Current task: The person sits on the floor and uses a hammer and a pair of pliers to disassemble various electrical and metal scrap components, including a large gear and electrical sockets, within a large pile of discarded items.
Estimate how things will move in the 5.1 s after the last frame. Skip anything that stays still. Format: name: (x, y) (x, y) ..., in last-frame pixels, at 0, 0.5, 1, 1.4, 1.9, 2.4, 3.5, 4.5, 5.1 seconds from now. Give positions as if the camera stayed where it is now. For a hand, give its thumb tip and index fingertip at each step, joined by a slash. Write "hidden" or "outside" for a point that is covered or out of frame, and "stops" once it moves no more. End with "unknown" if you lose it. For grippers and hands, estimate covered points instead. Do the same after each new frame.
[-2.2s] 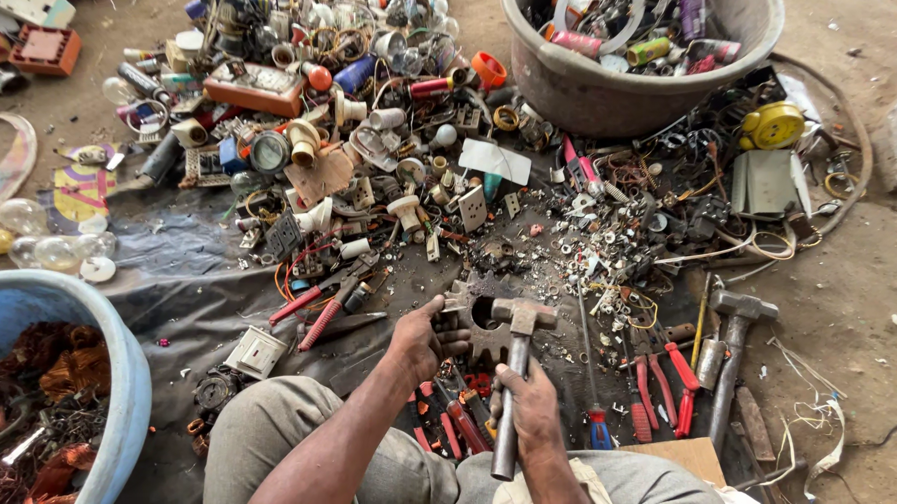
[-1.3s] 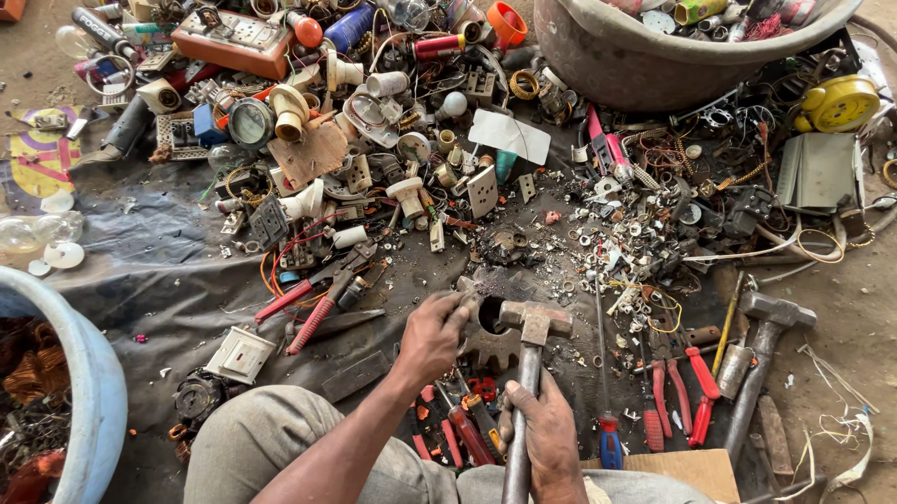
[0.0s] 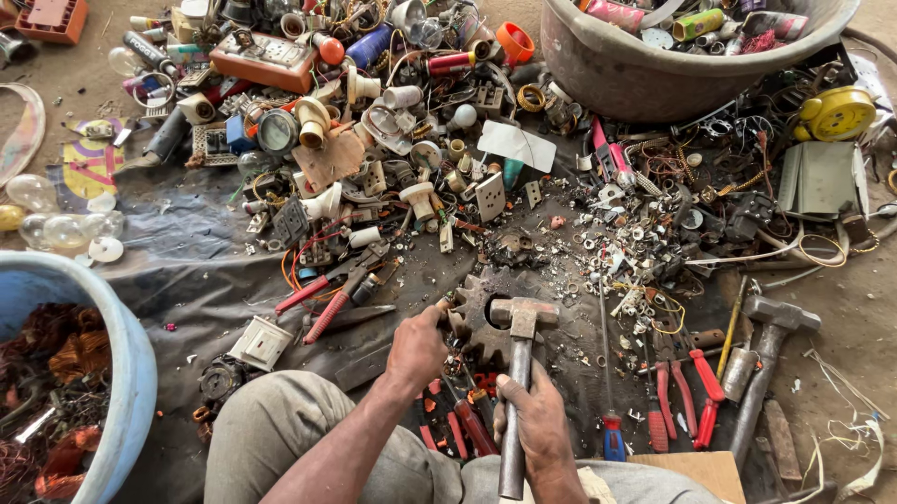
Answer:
steel-handled hammer with worn rusty head: (520, 363) (527, 362) (555, 361) (532, 362) (513, 349) (497, 337) (507, 339) (498, 340) (569, 345)
small round metal socket part: (454, 321) (456, 325) (463, 314) (461, 312) (465, 311) (461, 311) (468, 311) hidden (474, 306)
left hand: (435, 334)/(444, 315) (442, 324)/(450, 319) (443, 320)/(452, 316) (453, 327)/(448, 302) (469, 336)/(458, 297) (469, 333)/(458, 295) (468, 332)/(465, 298) (478, 322)/(463, 295) (485, 326)/(464, 295)
right hand: (501, 377)/(506, 361) (503, 382)/(519, 353) (535, 371)/(543, 354) (509, 376)/(528, 349) (500, 381)/(524, 332) (505, 368)/(509, 315) (504, 380)/(521, 329) (499, 375)/(510, 329) (532, 377)/(549, 338)

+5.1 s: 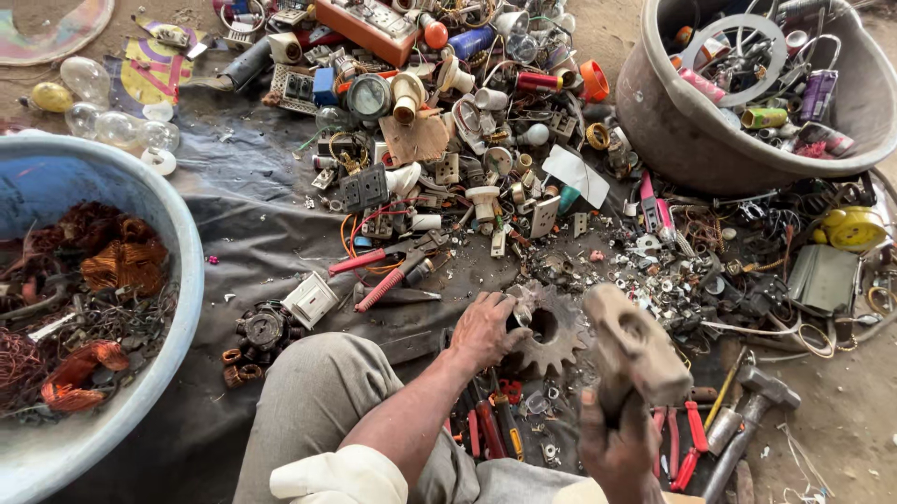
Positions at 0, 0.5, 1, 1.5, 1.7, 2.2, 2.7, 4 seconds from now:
steel-handled hammer with worn rusty head: (624, 371) (611, 370) (597, 362) (570, 352) (590, 346) (593, 347) (582, 350) (554, 354)
right hand: (580, 393)/(603, 360) (572, 387)/(588, 364) (569, 388)/(583, 364) (568, 387)/(587, 358) (577, 384)/(606, 347) (577, 396)/(605, 358) (571, 389)/(591, 348) (552, 374)/(562, 356)

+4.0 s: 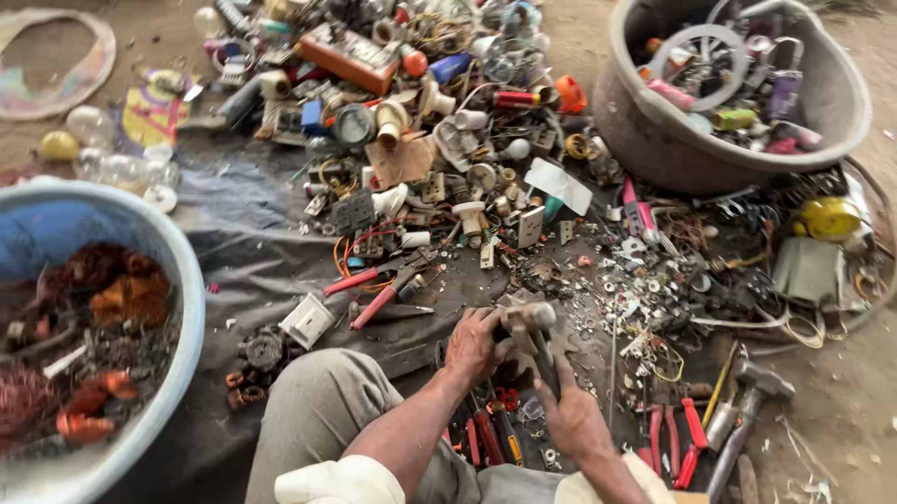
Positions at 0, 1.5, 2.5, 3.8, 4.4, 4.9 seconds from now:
steel-handled hammer with worn rusty head: (542, 354) (691, 449) (735, 462) (543, 353) (565, 354) (548, 360)
left hand: (513, 346)/(500, 308) (513, 346)/(499, 308) (517, 347)/(497, 308) (493, 338)/(495, 327) (495, 333)/(499, 318) (491, 330)/(497, 324)
right hand: (541, 374)/(551, 356) (570, 386)/(575, 377) (566, 392)/(566, 385) (543, 377)/(549, 406) (564, 377)/(552, 402) (546, 387)/(549, 403)

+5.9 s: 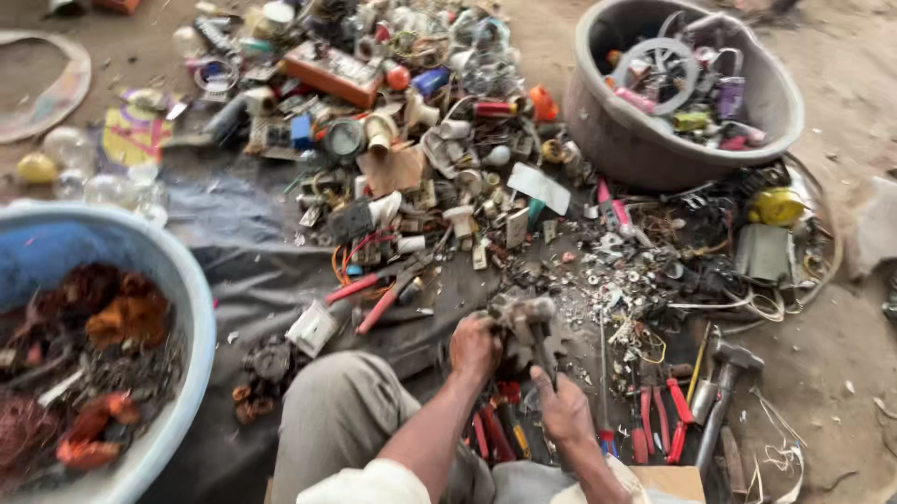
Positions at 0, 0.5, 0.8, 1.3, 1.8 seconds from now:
steel-handled hammer with worn rusty head: (538, 344) (543, 345) (669, 336) (589, 314) (561, 327)
right hand: (538, 370)/(547, 392) (538, 368)/(550, 385) (578, 371)/(561, 383) (573, 364)/(572, 373) (556, 365)/(557, 366)

